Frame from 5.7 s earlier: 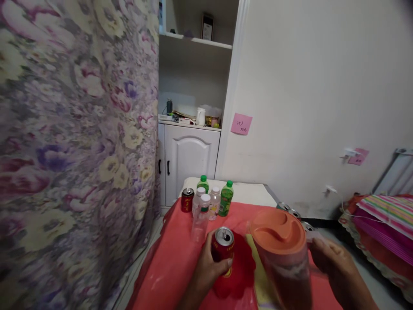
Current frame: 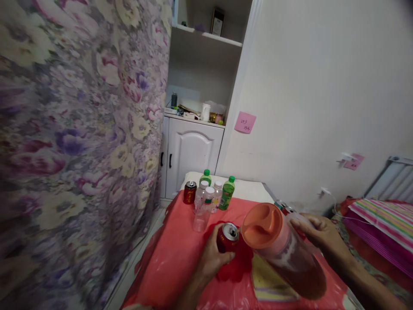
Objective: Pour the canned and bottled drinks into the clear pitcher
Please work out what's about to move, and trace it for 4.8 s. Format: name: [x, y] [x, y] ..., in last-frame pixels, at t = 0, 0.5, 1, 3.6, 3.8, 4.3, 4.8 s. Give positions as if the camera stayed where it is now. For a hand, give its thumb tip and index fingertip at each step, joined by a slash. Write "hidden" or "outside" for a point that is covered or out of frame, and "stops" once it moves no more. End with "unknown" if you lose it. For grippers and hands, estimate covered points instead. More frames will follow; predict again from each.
clear pitcher with orange lid: hidden hidden hidden [271, 250] [275, 243] [274, 228] [276, 229]

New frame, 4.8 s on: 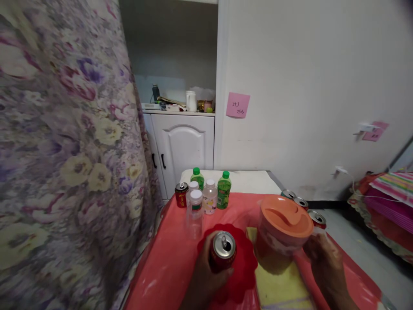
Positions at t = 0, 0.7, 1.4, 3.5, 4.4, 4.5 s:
red drink can: [223, 252] [223, 254] [224, 256] [330, 241] [327, 239] [327, 239]
right hand: [314, 232]/[313, 247] [319, 258]/[320, 246] [225, 286]/[234, 245] [321, 245]/[329, 234] [318, 246]/[327, 234] [319, 248]/[330, 236]

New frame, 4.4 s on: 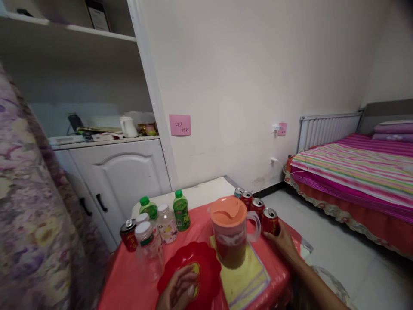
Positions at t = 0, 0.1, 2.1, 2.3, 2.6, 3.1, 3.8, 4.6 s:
red can with black top band: [130, 235] [130, 235] hidden hidden outside [174, 287] [180, 277] [181, 278]

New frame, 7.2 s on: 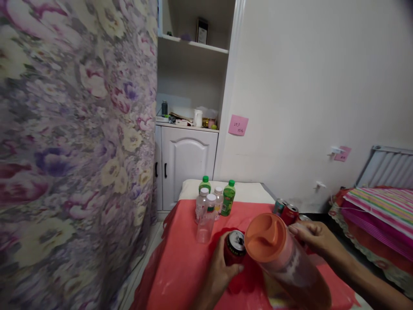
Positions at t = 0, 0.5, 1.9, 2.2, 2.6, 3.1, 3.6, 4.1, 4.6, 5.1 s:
right hand: [287, 225]/[304, 244] [285, 225]/[302, 241] [286, 220]/[305, 233] [287, 218]/[307, 231] [287, 218]/[309, 232] [287, 218]/[307, 232] [286, 218]/[306, 232] [285, 217]/[304, 232] stops

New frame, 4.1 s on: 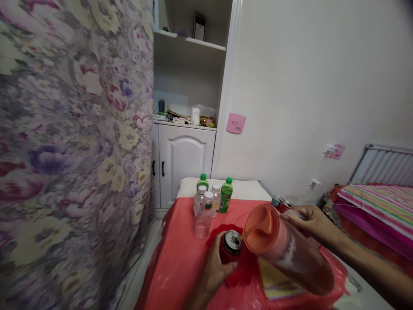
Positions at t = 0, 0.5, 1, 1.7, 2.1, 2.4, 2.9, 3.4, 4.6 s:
clear pitcher with orange lid: [285, 249] [286, 249] [285, 250] [285, 250] [285, 250] [284, 251] [284, 251] [282, 252] [275, 226]

